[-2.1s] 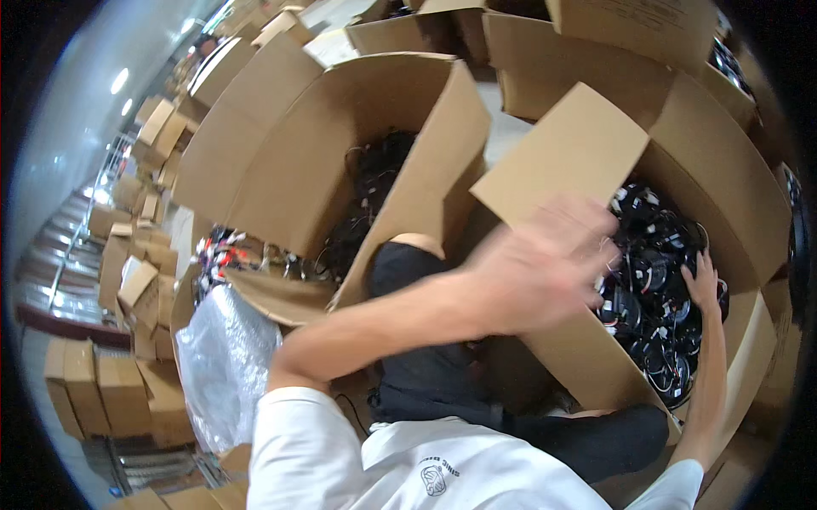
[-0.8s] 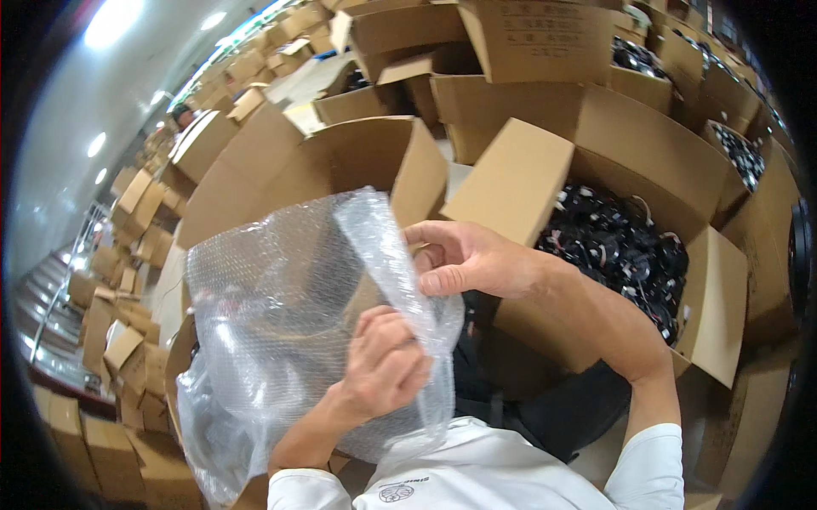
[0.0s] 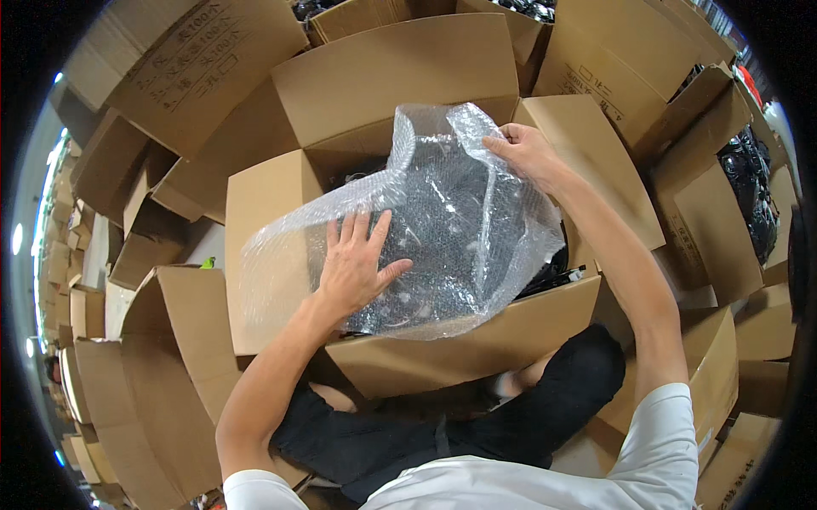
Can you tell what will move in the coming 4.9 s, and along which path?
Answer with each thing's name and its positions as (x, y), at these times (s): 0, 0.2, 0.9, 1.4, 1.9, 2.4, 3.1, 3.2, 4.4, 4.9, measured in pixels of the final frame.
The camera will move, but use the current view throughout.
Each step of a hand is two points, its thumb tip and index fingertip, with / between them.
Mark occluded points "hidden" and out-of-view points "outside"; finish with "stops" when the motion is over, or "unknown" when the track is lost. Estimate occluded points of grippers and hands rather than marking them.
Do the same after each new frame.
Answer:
clear bubble wrap sheet: (428, 236) (428, 222) (440, 214) stops
pair of round black wired gauges: hidden hidden hidden hidden hidden hidden (189, 372) (199, 366) (273, 293) (324, 348)
left hand: (408, 268)/(386, 216) (412, 270)/(380, 235) (404, 295)/(382, 246) (201, 356)/(203, 362) (287, 361)/(279, 369) (297, 325)/(295, 320) (164, 417)/(160, 381) (161, 416)/(158, 373) (206, 337)/(233, 294) (295, 384)/(309, 335)
right hand: (484, 142)/(489, 146) (494, 141)/(507, 128) (536, 287)/(528, 225) (560, 220)/(570, 207) (579, 227)/(589, 229) (557, 238)/(568, 241) (256, 348)/(253, 322) (186, 385)/(180, 343) (265, 296)/(254, 265) (396, 213)/(396, 193)

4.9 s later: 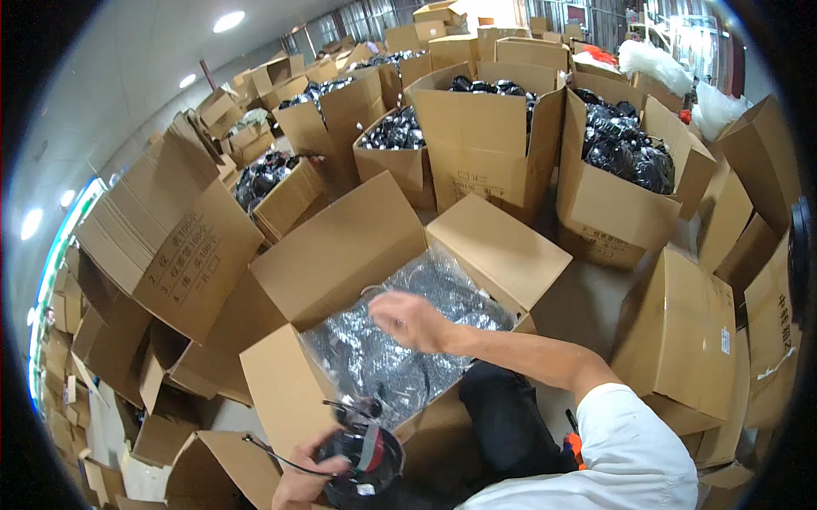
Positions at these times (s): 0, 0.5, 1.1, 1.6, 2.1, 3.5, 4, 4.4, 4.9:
pair of round black wired gauges: (360, 456) (365, 451) (364, 441) (349, 389) (364, 386) (320, 335) stops
left hand: (349, 464)/(346, 433) (378, 478)/(368, 426) (364, 462)/(357, 417) (297, 399)/(314, 380) (326, 401)/(318, 378) outside outside outside unknown
right hand: (370, 338)/(365, 328) (377, 453)/(330, 427) (376, 464)/(344, 431) (361, 425)/(340, 363) (365, 412)/(349, 360) (428, 289)/(437, 295) (417, 332)/(423, 330) (284, 494)/(280, 487) outside

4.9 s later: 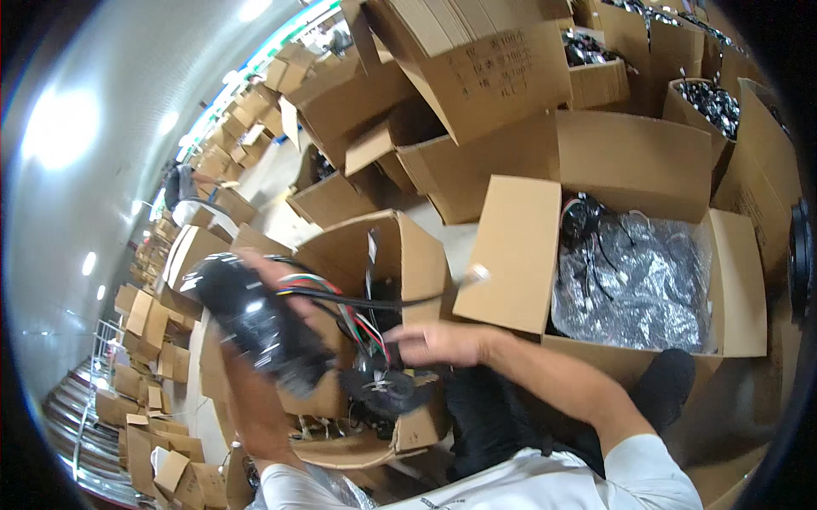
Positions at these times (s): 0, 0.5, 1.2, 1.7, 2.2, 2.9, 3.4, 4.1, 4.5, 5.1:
round black wired gauge: (249, 312) (415, 254) (555, 249) (570, 246) (617, 224) stops
round black wired gauge: (386, 386) (579, 217) (582, 254) (601, 259) (631, 222) stops
round black wired gauge: hidden hidden hidden hidden hidden (454, 417) (389, 298) (630, 261) (614, 307) (488, 276)
left hand: (223, 308)/(265, 287) (407, 250)/(417, 240) (544, 253)/(539, 241) (569, 234)/(571, 207) (371, 269)/(372, 267) (460, 417)/(454, 391) (378, 317)/(388, 317) (466, 416)/(469, 408) (438, 424)/(435, 421) (390, 295)/(394, 273)
right hand: (402, 363)/(384, 351) (598, 206)/(582, 211) (601, 247)/(582, 240) (621, 243)/(589, 235) (631, 208)/(637, 221) (676, 279)/(680, 284) (433, 297)/(439, 277) (625, 254)/(616, 242) (615, 301)/(618, 283) (496, 283)/(502, 247)

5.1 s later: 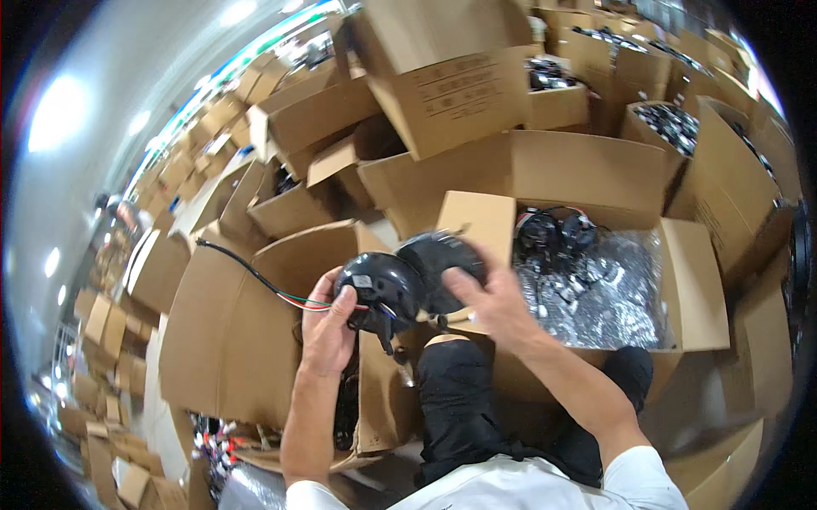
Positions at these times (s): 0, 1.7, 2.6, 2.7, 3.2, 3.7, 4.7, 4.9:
round black wired gauge: (442, 272) (611, 238) stops
round black wired gauge: (378, 292) (597, 236) stops
round black wired gauge: hidden hidden hidden hidden hidden hidden (285, 315) (336, 344)
left hand: (350, 288)/(353, 270) (313, 351)/(317, 356) (375, 349)/(381, 360) (377, 343)/(380, 354) (371, 325)/(370, 337) (356, 331)/(357, 339) (236, 262)/(245, 307) (319, 226)/(327, 285)
right hand: (450, 277)/(455, 246) (652, 238)/(655, 254) (682, 330)/(684, 339) (689, 331)/(690, 338) (668, 342)/(672, 353) (652, 340)/(657, 354) (365, 327)/(360, 265) (345, 364)/(328, 311)

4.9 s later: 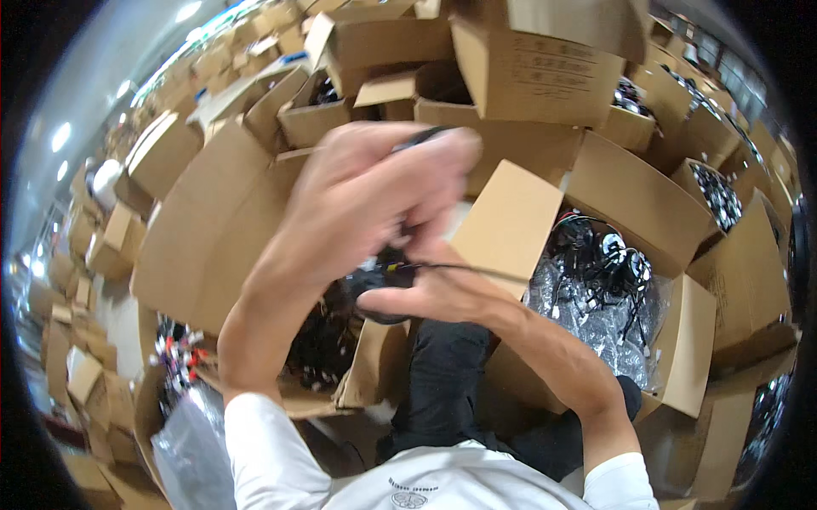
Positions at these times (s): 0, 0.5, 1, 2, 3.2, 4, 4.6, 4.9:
round black wired gauge: (386, 288) (531, 333) (588, 352) (565, 325) (555, 373) (613, 314) (641, 337) (635, 337)
round black wired gauge: hidden hidden (393, 350) (555, 299) (553, 365) (634, 295) (661, 328) (658, 327)
left hand: (461, 134)/(425, 213) (330, 189)/(360, 222) (393, 344)/(379, 338) (551, 287)/(553, 263) (548, 331)/(543, 321) (634, 283)/(619, 257) (646, 346)/(664, 327) (652, 338)/(669, 326)
right hand: (374, 311)/(367, 241) (574, 306)/(503, 292) (625, 331)/(571, 313) (582, 290)/(549, 305) (572, 327)/(546, 356) (656, 326)/(623, 304) (648, 349)/(655, 302) (649, 348)/(644, 316)

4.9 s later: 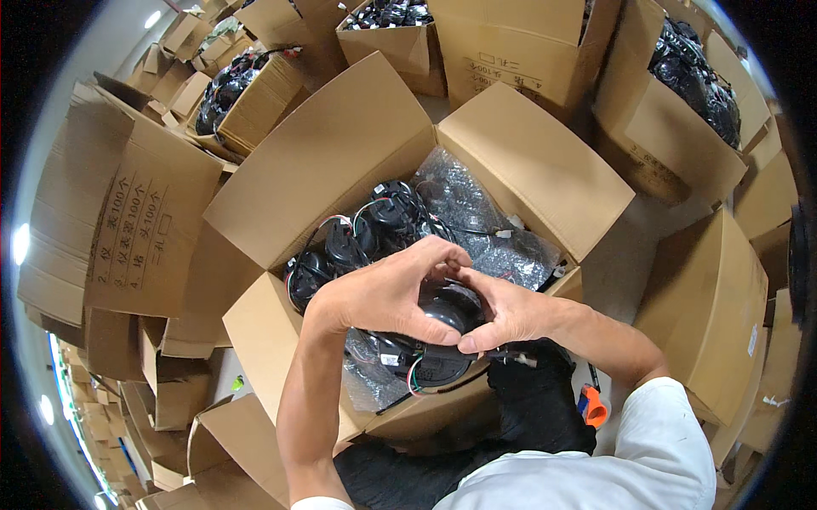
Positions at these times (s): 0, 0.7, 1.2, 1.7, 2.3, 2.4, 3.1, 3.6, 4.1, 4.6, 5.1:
round black wired gauge: (437, 357) (429, 186) (447, 165) stops
round black wired gauge: (444, 312) (415, 194) (434, 172) stops
pair of round black wired gauges: hidden hidden (323, 433) (323, 423) (300, 434) (308, 429) (303, 457) outside (229, 494) (365, 496) (347, 321)
left hand: (453, 339)/(465, 263) (215, 489)/(216, 482) (321, 478)/(329, 481) (328, 428)/(310, 428) (292, 436)/(294, 429) (303, 432)/(303, 424) (298, 462)/(297, 456) outside/(211, 504) (205, 508)/(212, 467) outside/(340, 443) (394, 433)/(396, 403)
right hand: (463, 351)/(433, 280) (430, 170)/(442, 176) (492, 156)/(505, 156) (581, 195)/(588, 197) (355, 358)/(349, 343) (356, 371)/(351, 354) (390, 387)/(388, 375) (223, 506)/(215, 482) (261, 509)/(233, 467) outside/(324, 464) (339, 313)/(348, 312)

